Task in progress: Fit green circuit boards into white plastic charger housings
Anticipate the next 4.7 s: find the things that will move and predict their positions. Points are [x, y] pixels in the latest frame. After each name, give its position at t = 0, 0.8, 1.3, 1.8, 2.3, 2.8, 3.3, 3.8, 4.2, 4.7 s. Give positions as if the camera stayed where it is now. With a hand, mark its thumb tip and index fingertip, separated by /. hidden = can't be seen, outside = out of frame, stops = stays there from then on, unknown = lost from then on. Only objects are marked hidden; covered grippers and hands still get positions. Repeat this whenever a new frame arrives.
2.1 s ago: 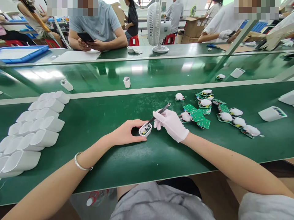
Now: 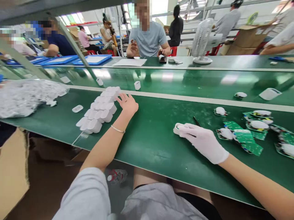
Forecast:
white charger housing with board: [180, 130] [202, 87] [187, 87] stops
white charger housing: [117, 91] [119, 92] [168, 118] [171, 126] [172, 132] [173, 128] stops
green circuit board with white pad: [240, 95] [240, 95] [209, 91] [193, 125] [212, 126] [200, 125] [188, 129] [187, 129] [190, 131] [186, 131]
left hand: [135, 104]/[128, 97] [136, 100]/[133, 102] [175, 127]/[169, 110] [175, 140]/[180, 119] [171, 139]/[185, 127] [176, 132]/[178, 126] [177, 132]/[178, 123] [175, 131]/[178, 123] stops
right hand: [181, 135]/[174, 132] [201, 89]/[202, 85] [203, 93]/[206, 93] [181, 138]/[180, 120] [189, 128]/[194, 122] [190, 135]/[199, 127] [184, 138]/[188, 132] [182, 138]/[184, 130] [186, 139]/[191, 132] [183, 139]/[186, 135]

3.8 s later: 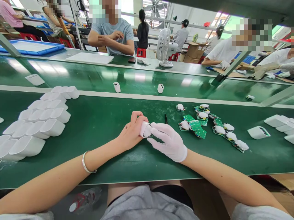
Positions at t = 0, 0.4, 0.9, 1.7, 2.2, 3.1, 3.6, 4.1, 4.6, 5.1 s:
white charger housing: [145, 129] [144, 128] [144, 130] [143, 130] [144, 130] [150, 133] [151, 133] stops
green circuit board with white pad: [147, 131] [151, 132] [148, 133] [149, 134] [147, 133] [151, 132] [151, 133] [152, 131] stops
left hand: [144, 132]/[147, 123] [144, 130]/[146, 123] [143, 130]/[146, 123] [143, 129]/[145, 122] [144, 132]/[147, 124] [151, 140]/[155, 133] [152, 142]/[156, 131] [152, 142]/[155, 135] [152, 141]/[153, 137] [149, 139]/[154, 129]
right hand: [150, 138]/[149, 130] [153, 139]/[155, 132] [151, 139]/[151, 136] [152, 141]/[152, 137] [148, 141]/[147, 135] [165, 127]/[168, 129] [159, 118]/[162, 120] [153, 121]/[157, 125] [153, 122]/[155, 123] [164, 122]/[165, 120]

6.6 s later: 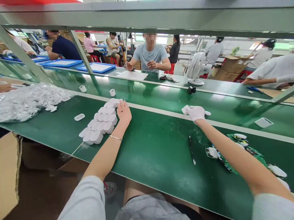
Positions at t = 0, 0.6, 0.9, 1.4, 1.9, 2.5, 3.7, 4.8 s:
white charger housing: [186, 110] [178, 100] stops
white charger housing: [120, 103] [123, 104] [133, 107] [143, 117] [162, 131] [167, 138] [169, 138] [170, 144]
green circuit board with white pad: [208, 114] [199, 112] [171, 134] [176, 137] [182, 134] [178, 135] [176, 132] [174, 137]
left hand: [127, 110]/[124, 101] [130, 106]/[126, 102] [136, 108]/[131, 102] [148, 116]/[147, 112] [166, 135]/[163, 122] [168, 139]/[173, 126] [170, 137]/[177, 124] [174, 148]/[178, 138]
right hand: [186, 108]/[185, 111] [196, 110]/[196, 111] [176, 141]/[168, 134] [175, 145]/[173, 133] [181, 141]/[182, 134] [176, 145]/[181, 137] [176, 142]/[177, 134] [175, 137]/[173, 136]

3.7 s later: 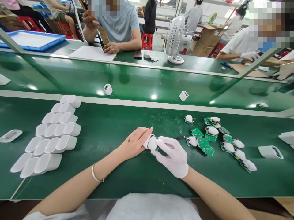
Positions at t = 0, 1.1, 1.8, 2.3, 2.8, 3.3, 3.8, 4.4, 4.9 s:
black tweezers: [181, 138] [181, 138] [169, 135] [171, 135] [170, 136] [170, 136] [172, 138] [175, 138] [175, 160]
white charger housing: [149, 142] [153, 145] [154, 142] [155, 143] [155, 142] [158, 144] [160, 148] [165, 158] hidden
left hand: [149, 142]/[155, 129] [155, 152]/[159, 139] [152, 148]/[157, 137] [152, 149]/[157, 137] [152, 148]/[156, 138] [153, 149]/[158, 141] [153, 149]/[158, 141] [151, 150]/[157, 133] [136, 142]/[136, 124]
right hand: [156, 149]/[156, 141] [154, 141]/[154, 137] [170, 136]/[163, 134] [175, 137]/[163, 134] [174, 138]/[162, 135] [174, 137]/[161, 137] [174, 139]/[161, 138] [164, 139]/[161, 130] [164, 132]/[160, 126]

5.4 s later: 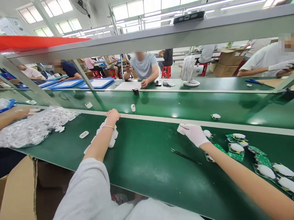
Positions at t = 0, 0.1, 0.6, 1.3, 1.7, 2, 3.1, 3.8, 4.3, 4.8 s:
black tweezers: [186, 156] [186, 156] [186, 156] [186, 156] [186, 156] [186, 156] [186, 156] [186, 156] [186, 156] [190, 150]
white charger housing: [182, 129] [182, 117] [176, 120] [166, 117] stops
white charger housing: [119, 118] [119, 119] [119, 122] [119, 122] [127, 129] [129, 127] [166, 147] [167, 149] [171, 155] [170, 147]
green circuit board with white pad: [215, 117] [215, 117] [215, 117] [215, 117] [190, 121] [179, 142] [173, 144] [169, 146] [170, 150] [169, 142]
left hand: [121, 114]/[114, 111] [122, 114]/[117, 113] [120, 116]/[112, 117] [122, 119]/[114, 114] [129, 127]/[120, 122] [130, 128]/[127, 126] [170, 154]/[174, 139] [168, 151]/[175, 142] [175, 164]/[177, 152] [169, 154]/[174, 144]
right hand: [182, 127]/[180, 127] [180, 117]/[179, 117] [174, 119]/[175, 120] [180, 114]/[183, 108] [188, 117]/[189, 115] [177, 139]/[175, 135] [176, 155]/[176, 147] [175, 154]/[170, 149] [171, 152]/[168, 149] [197, 150]/[188, 151]

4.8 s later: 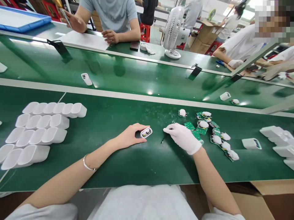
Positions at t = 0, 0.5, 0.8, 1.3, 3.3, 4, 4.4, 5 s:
black tweezers: [167, 132] [169, 127] [168, 128] [165, 129] hidden [165, 138] stops
white charger housing: [146, 133] [147, 135] [147, 134] [147, 137] [163, 132] [170, 121] [173, 118] [152, 88]
white charger housing: [79, 110] [79, 110] [79, 110] [79, 110] [79, 110] [100, 108] [102, 107] [125, 112]
left hand: [145, 140]/[151, 128] [147, 143]/[152, 131] [147, 143]/[152, 131] [147, 144]/[154, 136] [125, 118]/[123, 109] [109, 112]/[111, 107] [110, 113]/[109, 103] [128, 117]/[125, 102]
right hand: [172, 131]/[164, 132] [165, 126]/[166, 125] [166, 125]/[166, 127] [160, 127]/[163, 128] [169, 125]/[166, 132] [170, 121]/[166, 119] [177, 112]/[174, 116] [149, 88]/[151, 85]

